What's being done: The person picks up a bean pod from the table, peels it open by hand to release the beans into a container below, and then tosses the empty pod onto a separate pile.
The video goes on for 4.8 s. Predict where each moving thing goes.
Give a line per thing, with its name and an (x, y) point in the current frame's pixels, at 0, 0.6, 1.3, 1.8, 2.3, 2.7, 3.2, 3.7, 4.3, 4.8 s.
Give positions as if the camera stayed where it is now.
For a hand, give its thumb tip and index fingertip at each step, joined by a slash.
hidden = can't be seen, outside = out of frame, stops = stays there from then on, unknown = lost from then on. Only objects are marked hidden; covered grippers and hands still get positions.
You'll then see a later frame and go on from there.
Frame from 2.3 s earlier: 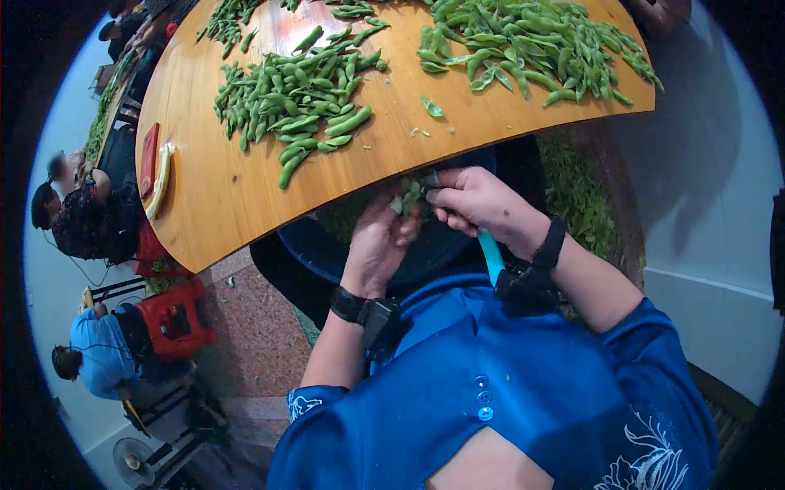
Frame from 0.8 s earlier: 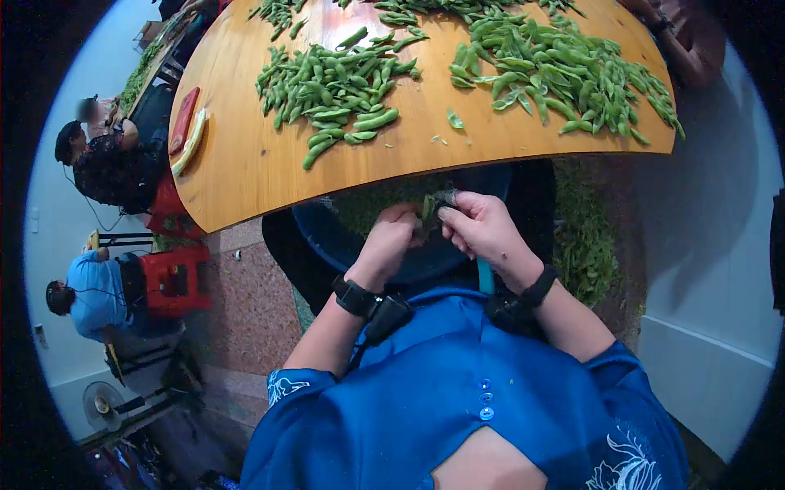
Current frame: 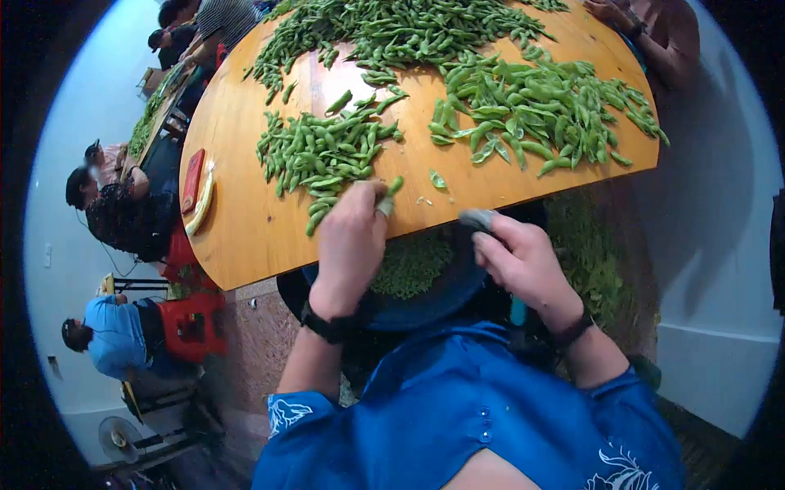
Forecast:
green bean pod: (392, 187) (423, 248) (427, 261) (420, 262) (424, 264) (427, 260) (419, 257) (412, 265) hidden hidden
green bean pod: (315, 220) (315, 220) (315, 220) (315, 220) (315, 220) (315, 220) (315, 220) (315, 220) (319, 215) (399, 248)
small knife with turquoise handle: (516, 306) (487, 318) (483, 313) (465, 318) (475, 314) (467, 303) (443, 254) (425, 269) (447, 293) (469, 319)
left hand: (383, 206)/(379, 192) (425, 264)/(421, 238) (418, 262)/(425, 243) (398, 255)/(406, 247) (405, 252)/(412, 248) (406, 256)/(419, 241) (397, 271)/(404, 259) (405, 276)/(418, 275) (307, 232)/(299, 214) (388, 271)/(389, 236)
right hand: (481, 239)/(466, 224) (437, 261)/(422, 261) (437, 262)/(428, 267) (430, 258)/(420, 256) (415, 271)/(426, 265) (429, 258)/(433, 268) (428, 265)/(442, 262) (409, 280)/(416, 273) (555, 258)/(558, 241) (414, 267)/(403, 268)

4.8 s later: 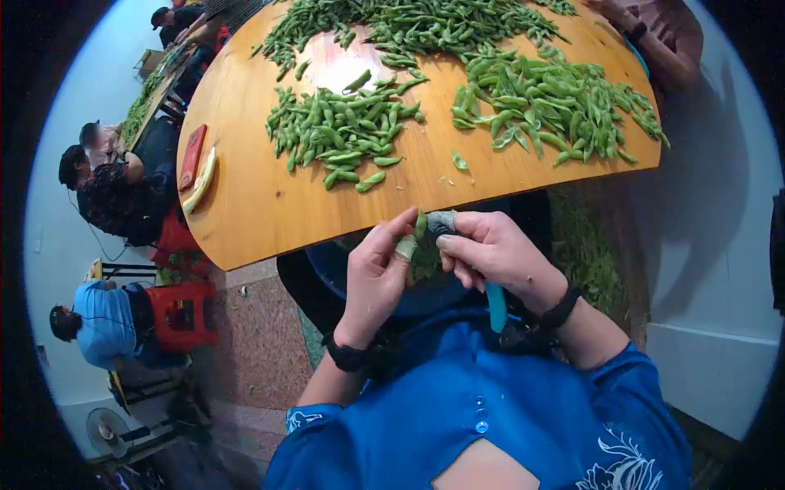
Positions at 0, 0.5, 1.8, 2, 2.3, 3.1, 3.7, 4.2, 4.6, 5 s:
green bean pod: (420, 227) (428, 238) (430, 243) (427, 240) (429, 243) (430, 242) (421, 256) (408, 253) (402, 241) (414, 251)
small knife with turquoise handle: (494, 296) (494, 306) (484, 300) (478, 298) (477, 299) (479, 309) (480, 316) (468, 304) (455, 269) (471, 282)
left hand: (411, 248)/(413, 212) (430, 257)/(430, 229) (428, 255)/(432, 238) (423, 248)/(428, 234) (415, 245)/(425, 233) (422, 245)/(424, 242) (413, 256)/(429, 258) (399, 261)/(411, 257) (391, 235)/(401, 234) (406, 259)/(417, 247)
right hand: (441, 243)/(428, 244) (446, 252)/(434, 254) (444, 248)/(441, 254) (441, 243)/(437, 252) (440, 242)/(435, 249) (436, 256)/(435, 264) (434, 266)/(428, 266) (426, 254)/(424, 263) (412, 230)/(414, 233) (428, 246)/(429, 250)

